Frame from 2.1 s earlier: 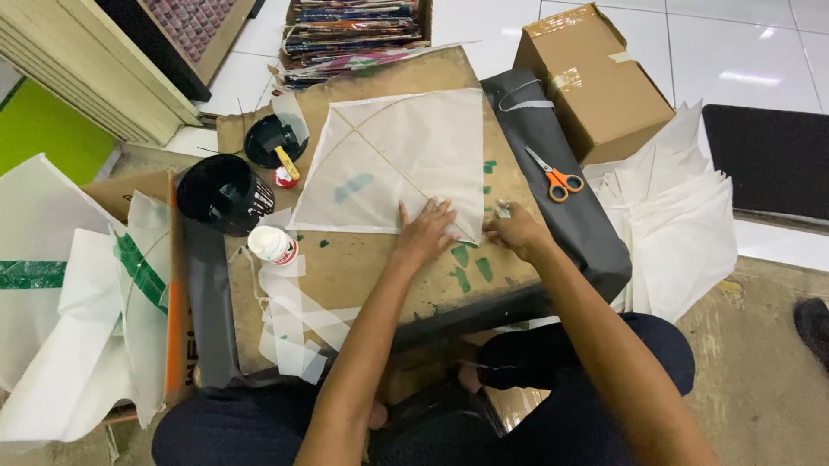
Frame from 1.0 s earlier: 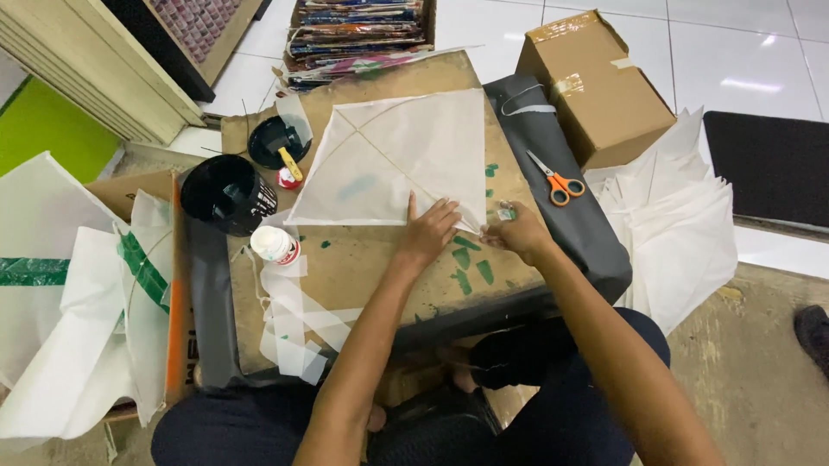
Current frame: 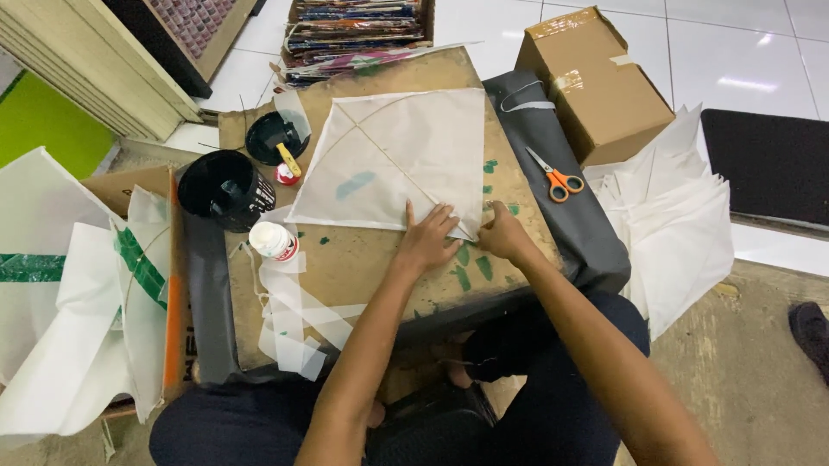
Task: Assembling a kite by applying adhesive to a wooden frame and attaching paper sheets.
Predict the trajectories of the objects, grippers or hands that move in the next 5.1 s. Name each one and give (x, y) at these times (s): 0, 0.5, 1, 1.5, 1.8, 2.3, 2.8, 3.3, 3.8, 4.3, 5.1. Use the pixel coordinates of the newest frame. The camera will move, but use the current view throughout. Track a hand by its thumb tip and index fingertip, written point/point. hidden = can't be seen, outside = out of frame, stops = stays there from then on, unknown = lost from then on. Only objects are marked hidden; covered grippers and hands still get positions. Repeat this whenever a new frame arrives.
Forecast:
left hand: (461, 242)/(459, 221) (462, 243)/(459, 220) (460, 233)/(461, 214) (457, 237)/(455, 214) (431, 237)/(442, 213) (449, 235)/(452, 218) (446, 234)/(450, 219) (425, 221)/(434, 207) (359, 215)/(366, 204) (255, 243)/(265, 227) (291, 259)/(276, 222)
right hand: (478, 233)/(487, 207) (471, 235)/(479, 209) (475, 234)/(482, 196) (457, 271)/(435, 229) (454, 274)/(433, 231) (492, 243)/(474, 209) (500, 258)/(465, 227) (486, 224)/(493, 189) (429, 217)/(424, 182) (308, 240)/(283, 220) (303, 248)/(292, 236)

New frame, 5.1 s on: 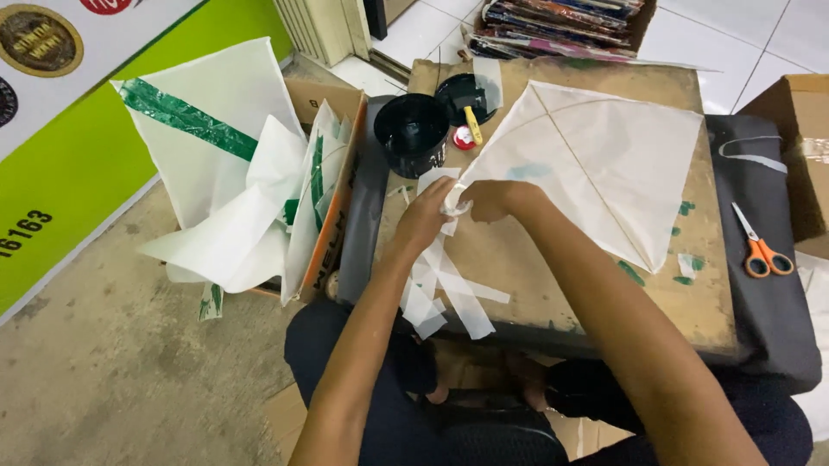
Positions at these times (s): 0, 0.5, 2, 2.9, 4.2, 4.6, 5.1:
white glue jar with red label: (452, 201) (457, 203) (435, 193) stops
left hand: (453, 219)/(455, 179) (449, 219)/(464, 185) (639, 228)/(647, 215) (642, 250)/(647, 228) stops
right hand: (478, 215)/(462, 199) (480, 224)/(459, 208) (641, 278)/(668, 229) (643, 269)/(656, 243) (643, 285)/(649, 258) (643, 280)/(652, 255) (642, 279)/(650, 251)

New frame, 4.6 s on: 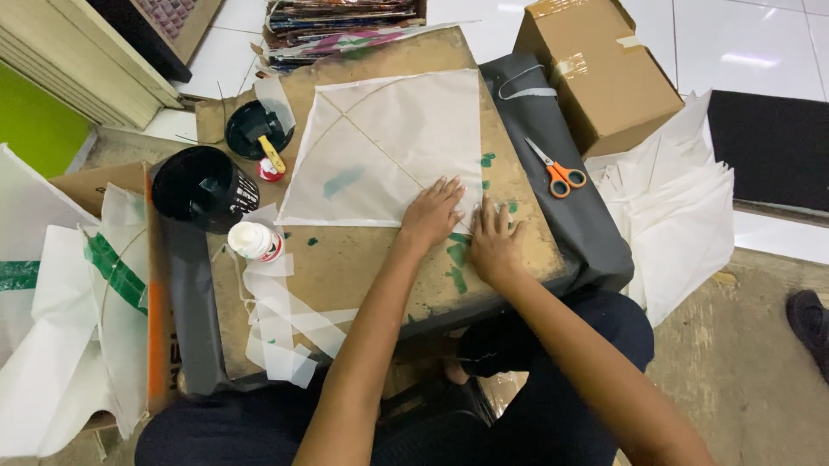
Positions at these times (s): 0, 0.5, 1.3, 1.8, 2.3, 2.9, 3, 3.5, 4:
white glue jar with red label: (255, 242) (255, 242) (255, 242) (255, 242) (255, 242) (255, 242) (255, 242) (259, 242) (284, 237)
left hand: (463, 212)/(463, 190) (463, 212)/(462, 187) (463, 214)/(462, 190) (461, 214)/(461, 190) (456, 194)/(461, 174) (313, 193)/(319, 177) (269, 210)/(276, 193) (250, 271)/(222, 230) (271, 265)/(265, 229)
right hand: (477, 239)/(478, 212) (476, 239)/(474, 210) (484, 243)/(482, 221) (474, 238)/(478, 198) (499, 215)/(497, 178) (384, 192)/(359, 164) (345, 200)/(317, 174) (286, 258)/(255, 239) (308, 249)/(286, 233)

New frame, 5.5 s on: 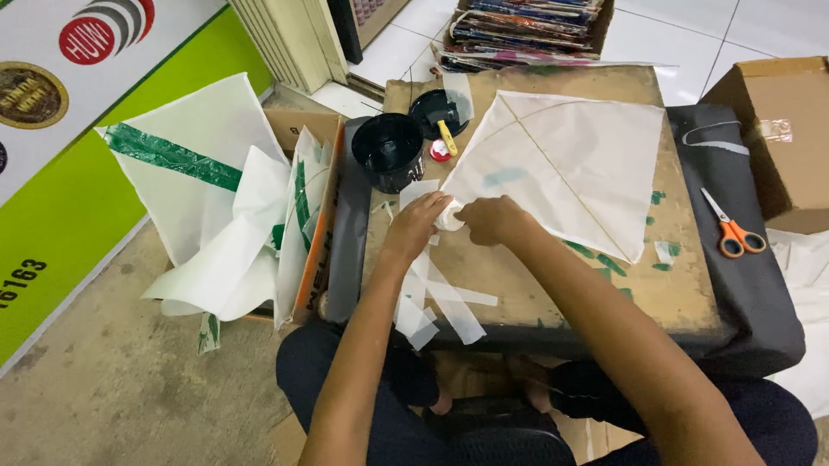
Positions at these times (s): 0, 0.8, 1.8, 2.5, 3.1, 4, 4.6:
white glue jar with red label: (448, 214) (446, 209) (446, 207) (427, 202) stops
left hand: (432, 228)/(452, 199) (429, 226)/(449, 194) (428, 222)/(445, 189) (427, 223)/(416, 182) (508, 179)/(511, 171) (609, 223)/(609, 177) (613, 201)/(613, 180)
right hand: (476, 232)/(461, 220) (475, 224)/(461, 227) (476, 218)/(454, 212) (479, 205)/(459, 193) (604, 219)/(606, 192) (665, 222)/(674, 192) (666, 213)/(680, 184)

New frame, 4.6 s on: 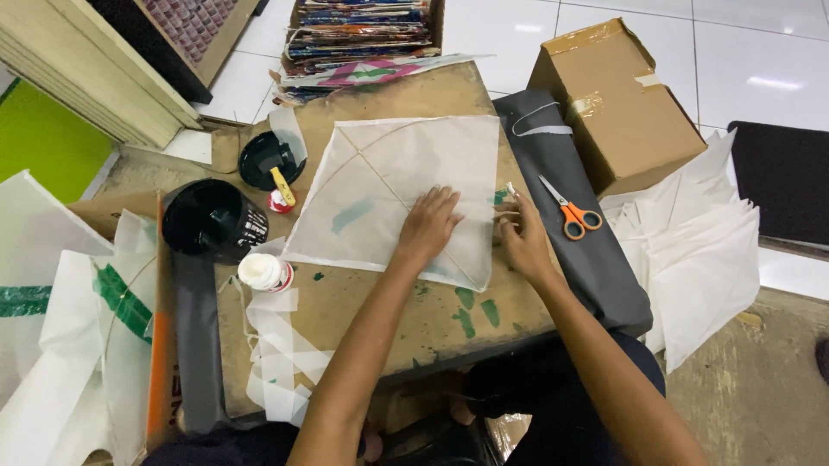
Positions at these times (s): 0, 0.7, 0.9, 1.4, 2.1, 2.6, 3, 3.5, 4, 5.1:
left hand: (462, 216)/(459, 193) (478, 201)/(469, 175) (471, 178)/(468, 163) (473, 133)/(477, 114) (477, 133)/(482, 116) stops
right hand: (506, 221)/(511, 188) (502, 202)/(503, 173) (506, 184)/(509, 158) (500, 155)/(497, 127) (504, 162)/(504, 142) (497, 159)/(493, 135) (496, 168)/(492, 145) (498, 161)/(494, 141) (496, 178)/(495, 154) (494, 167)/(496, 162)

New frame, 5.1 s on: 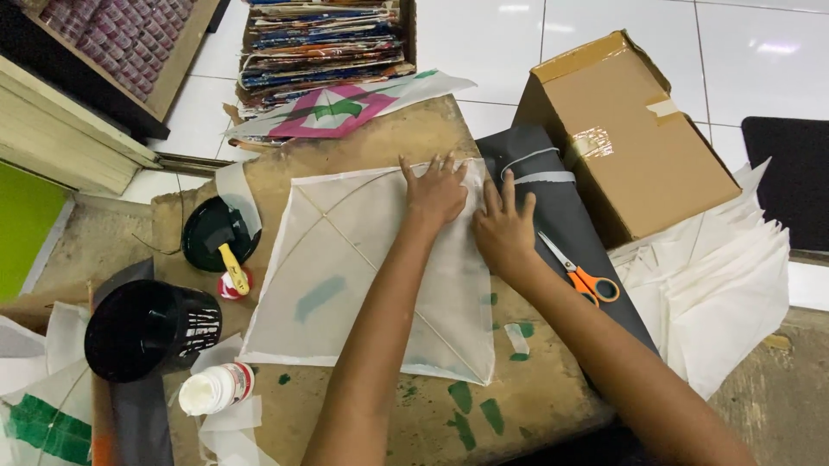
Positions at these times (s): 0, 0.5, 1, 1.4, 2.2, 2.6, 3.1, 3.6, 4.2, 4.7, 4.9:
white paper kite with wooden frame: (374, 268) (374, 267) (372, 266) (374, 267) (362, 280) (363, 281) (363, 283) (363, 282) (363, 287) stops
left hand: (460, 186)/(467, 164) (461, 188)/(467, 165) (466, 186)/(467, 166) (475, 191)/(468, 163) (445, 239)/(438, 210) (455, 263)/(451, 236) (451, 261)/(451, 231) (435, 301)/(445, 272) (440, 306)/(444, 275) (437, 306)/(445, 275) (426, 302)/(429, 267)
right hand: (482, 228)/(484, 218) (505, 220)/(494, 195) (504, 256)/(499, 246) (501, 274)/(494, 242) (489, 293)/(475, 243) (488, 294)/(474, 254) (442, 327)/(475, 285) (425, 329)/(461, 283) (434, 330)/(472, 284) (444, 333)/(484, 291) (459, 326)/(487, 288)

